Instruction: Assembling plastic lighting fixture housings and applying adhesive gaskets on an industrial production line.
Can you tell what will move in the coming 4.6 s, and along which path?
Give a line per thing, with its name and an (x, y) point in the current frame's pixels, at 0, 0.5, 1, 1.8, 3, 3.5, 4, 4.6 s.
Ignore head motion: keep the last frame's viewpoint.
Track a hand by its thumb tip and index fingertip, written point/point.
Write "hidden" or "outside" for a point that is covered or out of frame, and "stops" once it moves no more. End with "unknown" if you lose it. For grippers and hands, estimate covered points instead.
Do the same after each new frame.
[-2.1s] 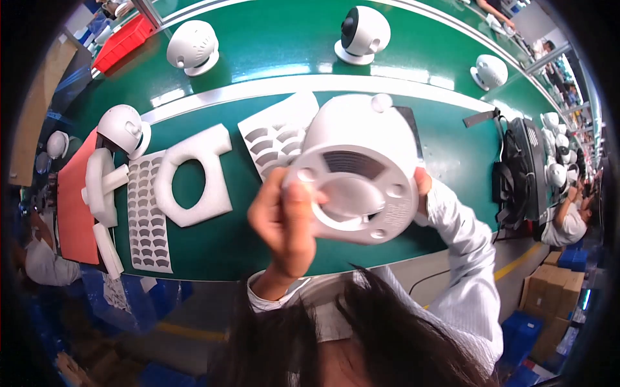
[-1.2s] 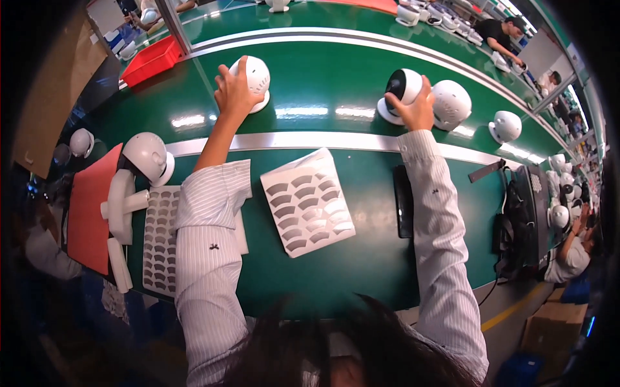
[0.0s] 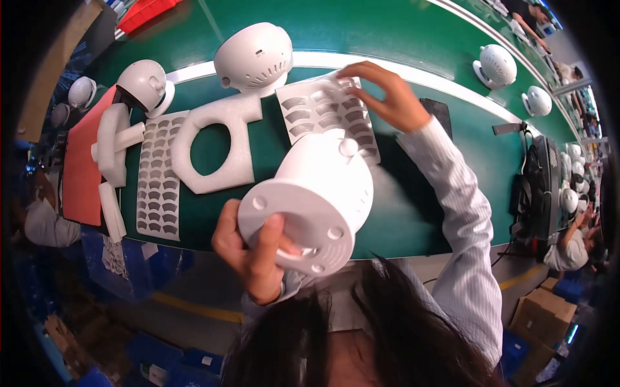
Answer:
white round fixture housing with ring base: (312, 198) (340, 166) (340, 165) (337, 161) (348, 149) (363, 149) (361, 151) (355, 147)
white sheet of large gray curved stickers: (327, 118) (324, 120) (316, 130) (315, 130) (308, 116) stops
gray curved sticker: hidden hidden hidden hidden (375, 94) (361, 125) (353, 126) (374, 103)
left hand: (277, 209)/(270, 212) (329, 189)/(318, 186) (328, 194)/(317, 185) (323, 189)/(312, 183) (327, 158)/(331, 155) (343, 153)/(346, 152) (344, 155)/(348, 155) (337, 157)/(341, 156)
right hand: (353, 94)/(345, 78) (353, 110)/(349, 98) (353, 106)/(354, 101) (352, 104)/(351, 99) (385, 95)/(384, 87) (374, 117)/(379, 111) (368, 123)/(373, 116) (386, 116)/(390, 103)

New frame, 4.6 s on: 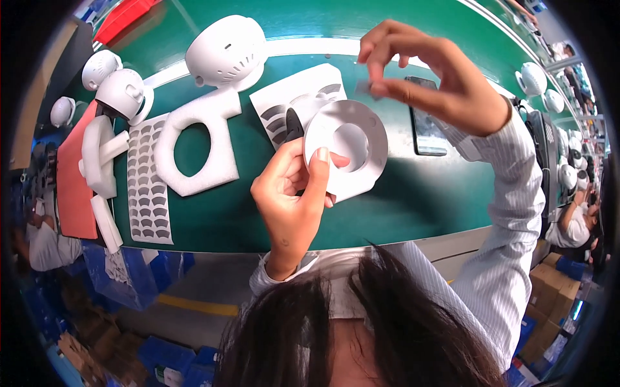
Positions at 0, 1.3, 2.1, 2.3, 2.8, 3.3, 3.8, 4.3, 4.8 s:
white round fixture housing with ring base: (227, 53) (227, 53) (185, 40) (155, 64) (270, 158) (296, 175) (309, 164) (308, 165) (289, 155)
white round fixture housing with ring base: (341, 147) (340, 121) (371, 2) stops
white sheet of large gray curved stickers: (294, 104) (294, 104) (294, 104) (309, 117) (290, 96) (290, 96) (293, 118) (291, 120) (318, 99)
gray curved sticker: (364, 88) (373, 129) hidden hidden hidden hidden hidden hidden hidden
gray curved sticker: hidden hidden hidden hidden hidden hidden hidden (284, 107) (276, 64)
left hand: (326, 149)/(331, 146) (308, 162)/(324, 146) (226, 49)/(148, 37) (183, 65)/(107, 78) (256, 215)/(243, 164) (301, 214)/(292, 196) (329, 213)/(309, 217) (330, 219)/(308, 226) (308, 195)/(296, 189)
right hand: (378, 101)/(382, 86) (400, 110)/(351, 101) (323, 58)/(316, 23) (311, 103)/(299, 73) (336, 127)/(322, 115) (276, 98)/(274, 106) (287, 108)/(284, 99) (289, 102)/(286, 96) (290, 68)/(295, 68)

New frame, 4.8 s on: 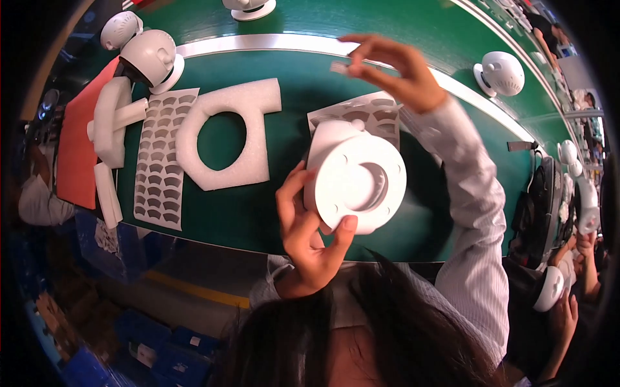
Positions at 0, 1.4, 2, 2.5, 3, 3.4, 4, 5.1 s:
white round fixture housing with ring base: (353, 176) (373, 182) (454, 28) stops
white round fixture housing with ring base: (249, 6) (249, 6) (411, 13) outside (384, 169) (380, 202) (390, 194) (379, 180)
white sheet of large gray curved stickers: (363, 118) (363, 118) (366, 149) (369, 151) (332, 129) (341, 129) (349, 133) (336, 140)
gray curved sticker: (340, 69) (350, 142) hidden hidden hidden hidden hidden hidden
left hand: (355, 216)/(339, 206) (317, 221)/(308, 172) (362, 173)/(359, 165) (355, 172)/(353, 172) (369, 218)/(363, 202) (375, 244)/(359, 239) (383, 238)/(369, 231) (373, 222)/(358, 218)
right hand: (355, 77)/(358, 78) (406, 153)/(373, 111) (406, 25)/outside outside (394, 142)/(351, 112) (349, 115)/(344, 95) (365, 106)/(364, 99) (367, 106)/(365, 102)

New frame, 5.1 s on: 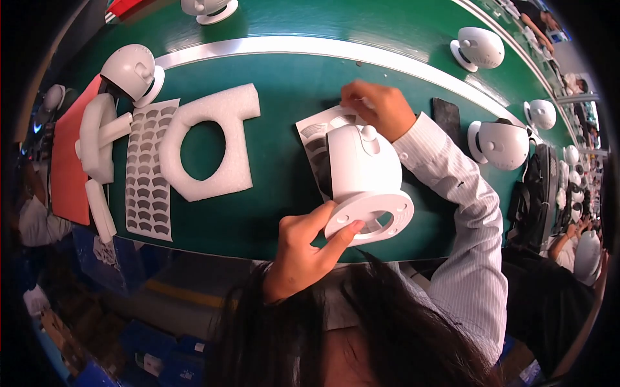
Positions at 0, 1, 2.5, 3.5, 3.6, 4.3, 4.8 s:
white round fixture housing with ring base: (364, 181) (376, 164) (433, 13) stops
white round fixture housing with ring base: (208, 7) (208, 7) outside (353, 197) (354, 197) (364, 190) (362, 190)
white sheet of large gray curved stickers: (323, 140) (333, 142) (354, 141) (346, 130) (353, 130) (359, 127) (365, 128)
left hand: (359, 224)/(345, 220) (387, 190)/(372, 197) (342, 149)/(336, 138) (326, 236)/(311, 220) (329, 234)/(314, 218) (337, 224)/(326, 209) (341, 226)/(327, 208)
right hand: (353, 105)/(351, 100) (408, 153)/(413, 143) outside (371, 114)/(365, 94) (371, 114)/(365, 90) (380, 107)/(384, 94) (396, 102)/(398, 98)

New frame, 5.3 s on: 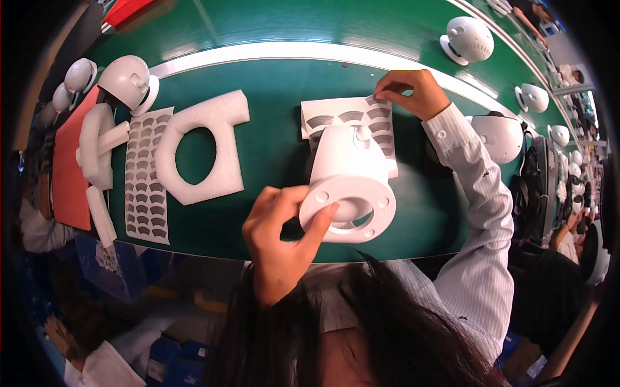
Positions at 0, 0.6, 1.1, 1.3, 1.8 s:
white round fixture housing with ring base: (349, 182) (357, 172) (370, 169) stops
gray curved sticker: (373, 100) (378, 118) (383, 144) (384, 147) (381, 143)
left hand: (327, 207)/(312, 197) (341, 180)/(327, 174) (361, 167)/(348, 161) (367, 166)/(354, 160) (367, 166)/(356, 158)
right hand: (383, 98)/(380, 94) (389, 95)/(389, 93) (406, 143)/(410, 135) (404, 144)/(405, 135) (397, 139)/(403, 129)

